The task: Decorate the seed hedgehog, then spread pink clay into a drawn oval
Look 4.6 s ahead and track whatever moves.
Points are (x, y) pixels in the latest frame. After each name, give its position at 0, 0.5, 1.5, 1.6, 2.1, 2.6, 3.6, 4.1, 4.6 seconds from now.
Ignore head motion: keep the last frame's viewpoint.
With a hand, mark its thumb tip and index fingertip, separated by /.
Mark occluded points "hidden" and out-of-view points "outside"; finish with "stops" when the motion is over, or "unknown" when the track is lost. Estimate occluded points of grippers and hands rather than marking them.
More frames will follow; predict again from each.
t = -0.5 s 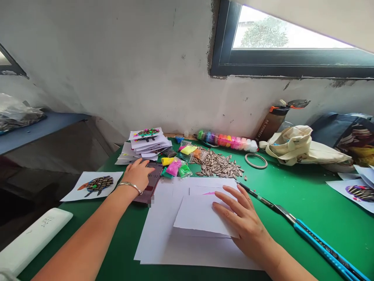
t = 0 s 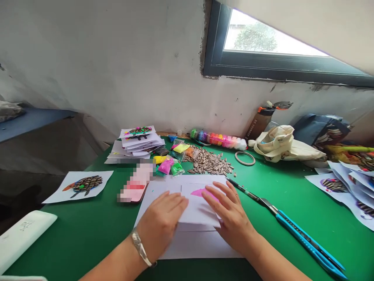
small blank white paper: (193, 213) (195, 169) (205, 203) (203, 208) hidden hidden hidden hidden hidden
paper card with pink clay oval: (203, 194) (203, 195) (222, 167) (208, 183) (200, 197) stops
left hand: (174, 211)/(191, 202) (179, 180)/(188, 170) (197, 222)/(200, 206) (202, 236)/(198, 217) (197, 217)/(197, 190) (201, 214)/(201, 192) (202, 214)/(201, 193) unknown
right hand: (215, 209)/(204, 194) (215, 207)/(207, 186) (233, 191)/(226, 184) (222, 197)/(213, 191) (212, 203)/(207, 194) (214, 196)/(209, 192) (208, 201)/(205, 190) (210, 201)/(208, 188) (214, 203)/(209, 190)

